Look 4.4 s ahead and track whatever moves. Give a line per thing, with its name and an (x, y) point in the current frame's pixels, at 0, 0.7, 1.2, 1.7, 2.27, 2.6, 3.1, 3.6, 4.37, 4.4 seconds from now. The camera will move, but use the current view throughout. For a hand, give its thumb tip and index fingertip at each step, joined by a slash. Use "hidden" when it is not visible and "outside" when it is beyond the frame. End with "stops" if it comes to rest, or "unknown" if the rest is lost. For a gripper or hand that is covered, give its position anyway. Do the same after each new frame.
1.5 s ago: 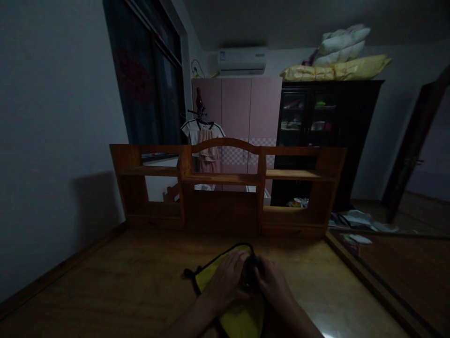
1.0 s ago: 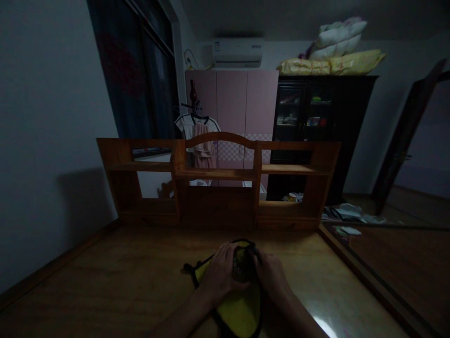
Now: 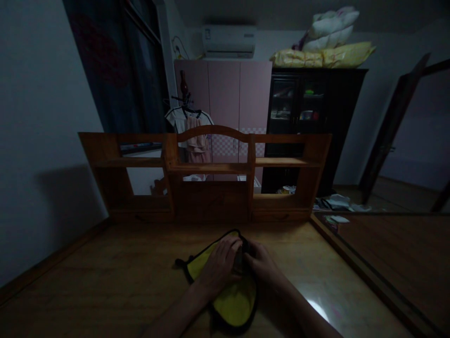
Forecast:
yellow cloth with dark trim: (229, 283) (234, 275) (230, 276) (226, 280) (224, 281) (225, 283) (227, 282) (224, 282) (224, 290) (224, 290)
small clear glass bowl: (238, 257) (240, 257) (237, 252) (239, 255) (237, 255) (238, 256) (237, 255) (235, 254) (230, 247) (231, 247)
left hand: (238, 274)/(242, 243) (241, 273)/(242, 239) (243, 266)/(236, 235) (242, 268)/(241, 239) (241, 267)/(242, 239) (239, 270)/(242, 241) (241, 269)/(237, 239) (239, 273)/(236, 240) (238, 258)/(226, 234) (238, 259)/(227, 234)
right hand: (242, 254)/(238, 245) (250, 250)/(246, 246) (246, 249)/(243, 245) (244, 253)/(239, 240) (247, 253)/(243, 248) (247, 253)/(245, 250) (243, 249)/(241, 237) (244, 244)/(240, 240) (251, 243)/(243, 246) (250, 244)/(243, 245)

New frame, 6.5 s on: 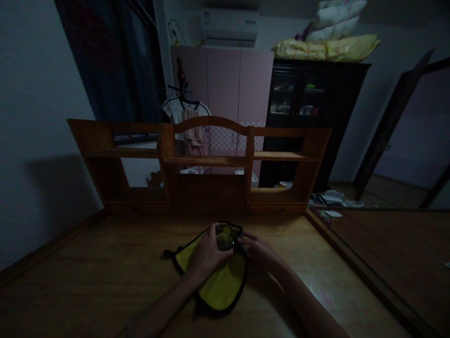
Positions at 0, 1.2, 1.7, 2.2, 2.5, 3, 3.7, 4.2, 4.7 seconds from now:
small clear glass bowl: (225, 237) (229, 243) (227, 242) (231, 246) (231, 248) (231, 246) stops
left hand: (232, 248)/(221, 225) (235, 256)/(228, 232) (235, 256)/(226, 234) (234, 260)/(233, 233) (232, 259)/(235, 234) (232, 259)/(233, 233) stops

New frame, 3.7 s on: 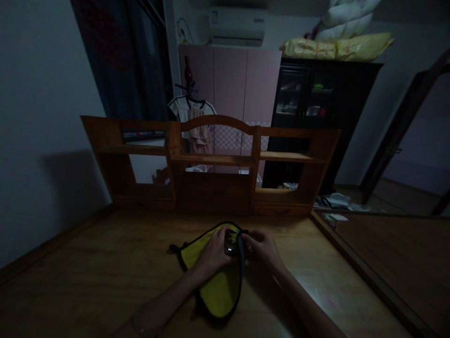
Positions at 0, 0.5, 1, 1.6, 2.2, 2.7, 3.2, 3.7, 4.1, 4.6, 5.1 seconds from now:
yellow cloth with dark trim: (214, 270) (217, 272) (218, 273) (218, 273) (219, 274) (220, 273) (217, 272) (219, 275) (219, 275) stops
left hand: (238, 259)/(232, 231) (236, 259)/(232, 232) (238, 260)/(234, 231) (238, 260)/(234, 231) (239, 260)/(235, 231) (240, 261)/(236, 232) (236, 258)/(239, 232) (236, 259)/(241, 234) stops
right hand: (245, 235)/(244, 236) (246, 238)/(245, 236) (248, 234)/(249, 239) (253, 232)/(248, 235) (249, 235)/(251, 236) (247, 237)/(245, 235) (242, 242)/(241, 237) (244, 247)/(238, 238) stops

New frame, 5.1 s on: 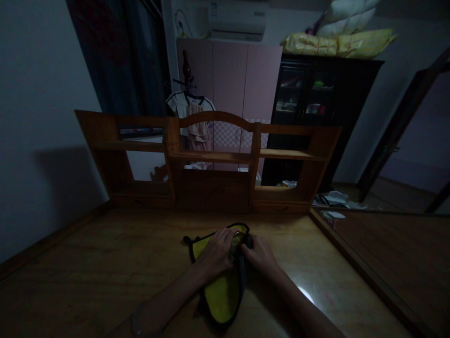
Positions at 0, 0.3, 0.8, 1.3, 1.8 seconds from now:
left hand: (236, 257)/(241, 233) (235, 260)/(240, 234) (238, 258)/(239, 231) (219, 229)/(217, 231) (220, 233)/(216, 234)

